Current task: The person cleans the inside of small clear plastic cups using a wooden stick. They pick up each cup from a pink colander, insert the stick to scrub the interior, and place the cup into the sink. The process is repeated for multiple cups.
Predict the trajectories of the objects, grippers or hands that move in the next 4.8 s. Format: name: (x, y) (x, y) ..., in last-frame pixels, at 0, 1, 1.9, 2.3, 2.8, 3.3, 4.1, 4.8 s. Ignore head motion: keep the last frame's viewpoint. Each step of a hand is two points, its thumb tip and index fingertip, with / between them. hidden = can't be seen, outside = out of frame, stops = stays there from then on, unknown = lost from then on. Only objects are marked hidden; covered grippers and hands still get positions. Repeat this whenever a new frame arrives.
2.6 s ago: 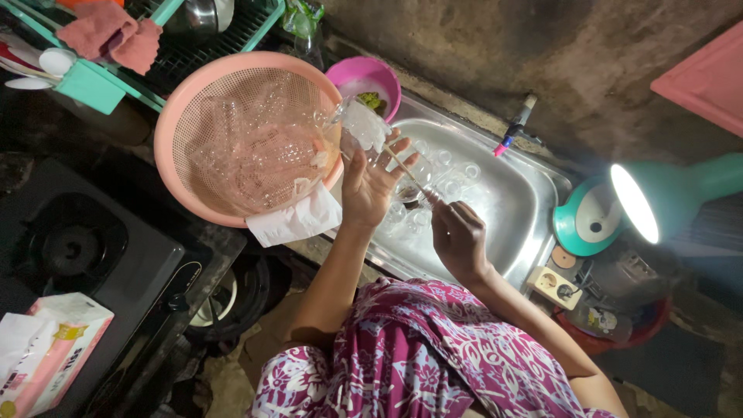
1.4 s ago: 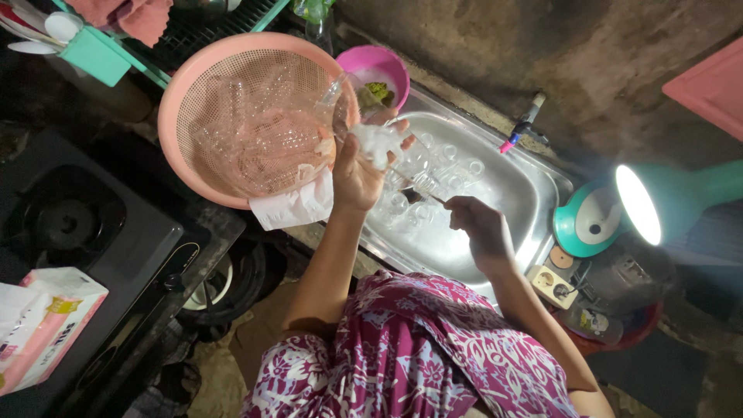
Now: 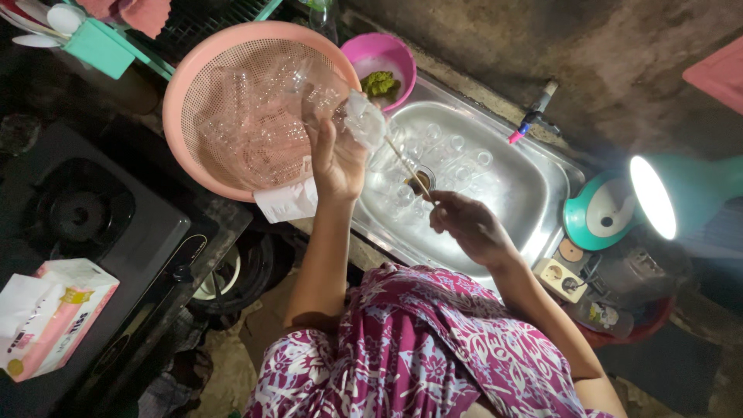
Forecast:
clear plastic bottle: (345, 107) (330, 143) (330, 131) (331, 139) (328, 144) (339, 147) (343, 142) (321, 133)
thin wooden stick: (410, 170) (380, 190) (389, 189) (391, 184) (392, 198) (399, 208) (406, 204) (394, 208)
crumpled white tissue: (363, 121) (355, 162) (358, 152) (358, 159) (352, 169) (366, 165) (363, 154) (347, 163)
left hand: (328, 126)/(308, 87) (320, 148)/(307, 122) (335, 135)/(294, 113) (332, 136)/(321, 132) (333, 150)/(314, 128) (318, 151)/(342, 134) (324, 146)/(340, 131) (313, 125)/(301, 108)
right hand: (441, 214)/(427, 200) (409, 233)/(400, 227) (433, 226)/(417, 209) (432, 218)/(422, 201) (434, 226)/(414, 210) (419, 230)/(417, 231) (418, 225)/(418, 224) (420, 235)/(422, 247)

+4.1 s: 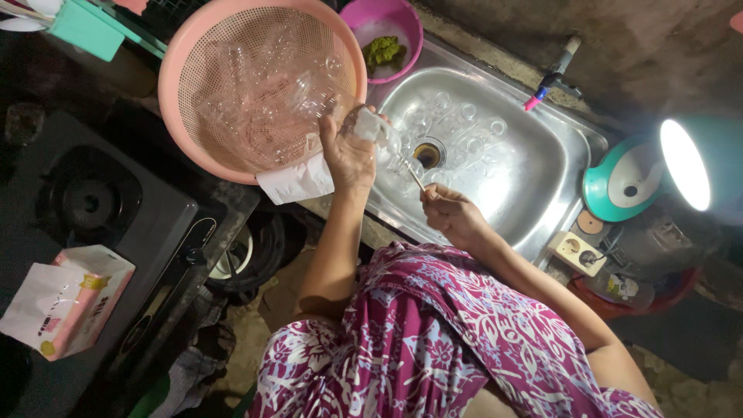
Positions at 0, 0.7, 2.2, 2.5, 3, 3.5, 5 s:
clear plastic bottle: (346, 114) (322, 105) (345, 108) (347, 111) (349, 106) (347, 111) (336, 105)
thin wooden stick: (414, 178) (402, 182) (363, 207) (367, 209) (360, 200) (372, 213) (377, 218)
crumpled white tissue: (368, 125) (350, 136) (374, 138) (369, 139) (376, 136) (375, 145) (360, 137)
left hand: (326, 119)/(343, 102) (312, 97)/(300, 78) (331, 102)/(338, 91) (327, 101)/(338, 93) (342, 99)/(347, 90) (328, 97)/(347, 93) (316, 88)/(331, 87)
right hand: (428, 200)/(427, 198) (430, 210)/(432, 222) (406, 169)/(384, 144) (409, 173)/(385, 153) (394, 170)/(389, 135) (396, 181)/(385, 157) (406, 175)/(396, 165)

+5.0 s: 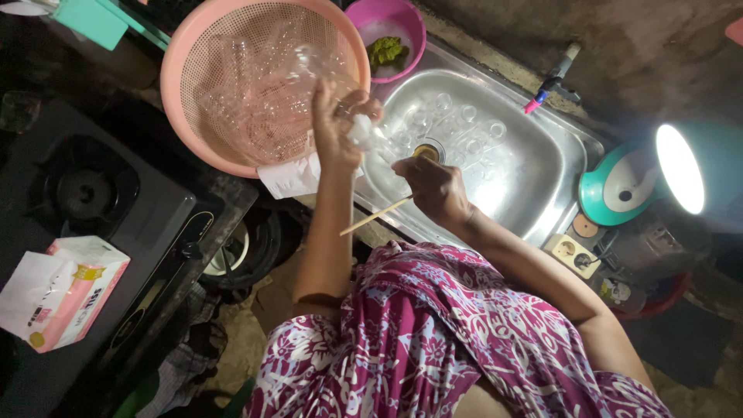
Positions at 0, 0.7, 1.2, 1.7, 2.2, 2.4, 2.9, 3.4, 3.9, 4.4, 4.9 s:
clear plastic bottle: (340, 100) (359, 91) (315, 53) (345, 59) (329, 58) (324, 57) (342, 63) (349, 54) (354, 48) (374, 55) (373, 48)
thin wooden stick: (377, 215) (430, 114) (443, 143) (419, 151) (422, 153) (421, 156) (407, 140) (412, 147) (424, 154) (419, 129) (449, 162)
crumpled white tissue: (363, 132) (381, 137) (353, 101) (367, 109) (361, 106) (357, 106) (365, 108) (372, 98) (377, 95) (393, 108) (392, 112)
left hand: (321, 81)/(336, 82) (344, 87)/(347, 65) (306, 46)/(300, 20) (346, 58)/(337, 26) (341, 62)/(304, 16) (328, 61)/(301, 17) (334, 57)/(329, 23) (364, 58)/(330, 27) (365, 57)/(329, 8) (390, 54)/(353, 25) (390, 38)/(366, 21)
right hand: (407, 173)/(398, 162) (416, 164)/(393, 180) (484, 195)/(472, 176) (459, 185)/(450, 168) (465, 200)/(451, 179) (472, 191)/(459, 178) (445, 162)/(438, 152) (448, 174)/(439, 156) (457, 189)/(455, 180) (446, 168)/(440, 153) (493, 207)/(475, 182)

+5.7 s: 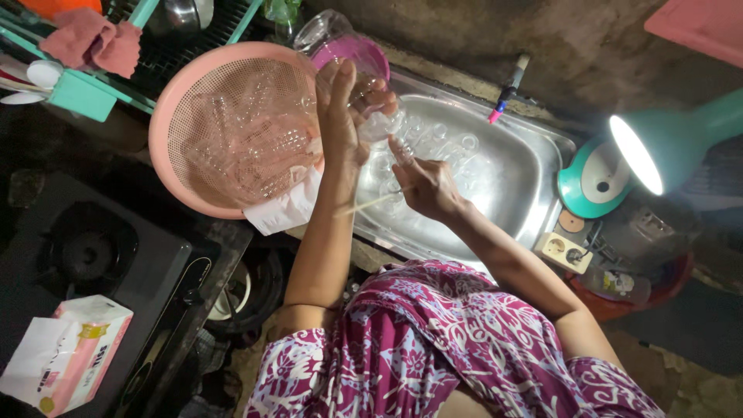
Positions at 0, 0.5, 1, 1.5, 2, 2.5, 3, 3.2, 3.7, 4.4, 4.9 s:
clear plastic bottle: (349, 75) (346, 67) (350, 72) (347, 83) (343, 72) (344, 67) (341, 74) (336, 78) (328, 100) (405, 162) (418, 169)
thin wooden stick: (369, 203) (356, 167) (353, 174) (373, 184) (359, 196) (351, 196) (397, 221) (421, 216) (545, 145) (415, 139) (409, 156)
crumpled white tissue: (374, 128) (368, 123) (369, 132) (365, 135) (365, 129) (362, 134) (385, 133) (386, 143) (446, 166) hidden hidden
left hand: (349, 68)/(346, 59) (348, 60)/(352, 55) (354, 63)/(346, 55) (337, 65)/(352, 70) (343, 68)/(336, 56) (349, 72)/(328, 45) (330, 65)/(327, 52) (325, 68)/(317, 55) (303, 85)/(317, 81) (374, 150)/(386, 167) (388, 169)/(391, 174)
right hand: (403, 168)/(394, 135) (381, 146)/(377, 119) (379, 161)/(378, 120) (408, 170)/(381, 153) (383, 174)/(387, 132) (377, 172)/(380, 127) (387, 164)/(397, 150) (390, 167)/(402, 160) (454, 162)/(459, 155) (427, 153)/(428, 124) (433, 167)/(435, 148)

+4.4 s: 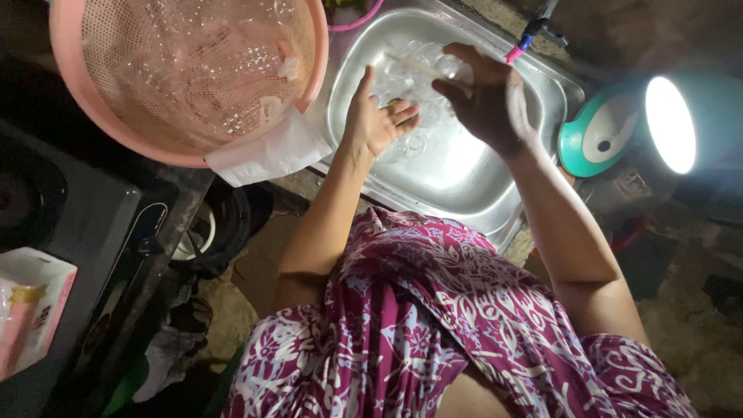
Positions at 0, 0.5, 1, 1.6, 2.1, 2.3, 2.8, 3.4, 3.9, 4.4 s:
clear plastic bottle: (401, 93) (415, 103) (413, 104) (418, 95) (422, 83) (421, 82) (422, 62) (424, 53) stops
thin wooden stick: (427, 71) (406, 86) (399, 99) (399, 93) (395, 83) (394, 84) (390, 75) (391, 73) stops
left hand: (367, 75)/(376, 96) (378, 98)/(380, 104) (387, 113)/(388, 111) (385, 115)/(381, 113) (391, 114)/(389, 112) (398, 110)/(395, 109) (405, 107)/(400, 107) (406, 104)/(402, 103) (408, 106)/(403, 105) (411, 99)/(409, 100)
right hand: (439, 90)/(447, 53) (432, 103)/(437, 79) (423, 116)/(423, 98) (428, 88)/(432, 97) (423, 95)/(427, 77) (423, 91)/(426, 80) (416, 87)/(419, 57) (417, 84)/(421, 62) (418, 79)/(423, 52) (420, 83)/(424, 51)

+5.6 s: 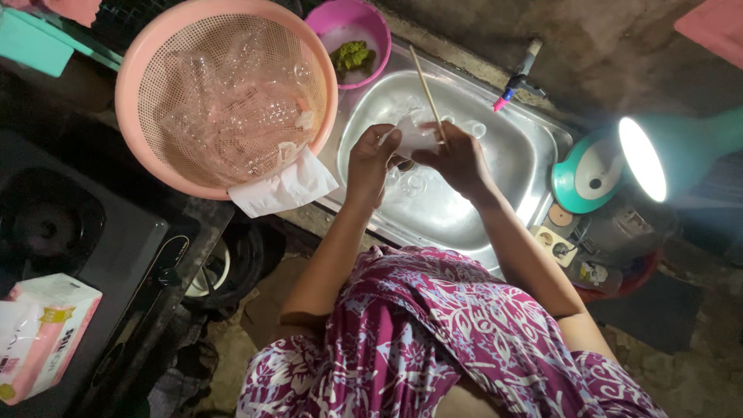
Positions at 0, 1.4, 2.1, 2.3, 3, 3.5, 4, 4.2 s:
thin wooden stick: (427, 93) (464, 76) (392, 135) (401, 139) (404, 128) (386, 124) (401, 119) (423, 133)
crumpled white tissue: (414, 136) (438, 137) (373, 116) (391, 134) (388, 122) (378, 125) (390, 117) (412, 132)
clear plastic bottle: (265, 118) (265, 118) (265, 118) (265, 118) (265, 118) (265, 118) (281, 69) (293, 79)
left hand: (395, 134)/(397, 132) (410, 151)/(422, 148) (368, 119)/(366, 107) (386, 127)/(382, 117) (301, 73)/(285, 46) (293, 66)/(280, 36) (259, 54)/(227, 31) (254, 63)/(266, 48)
right hand: (420, 151)/(425, 128) (433, 134)/(443, 126) (425, 166)/(407, 141) (407, 163)/(410, 122) (415, 141)/(406, 112) (399, 140)/(395, 123) (419, 136)/(414, 121) (444, 150)/(436, 133)

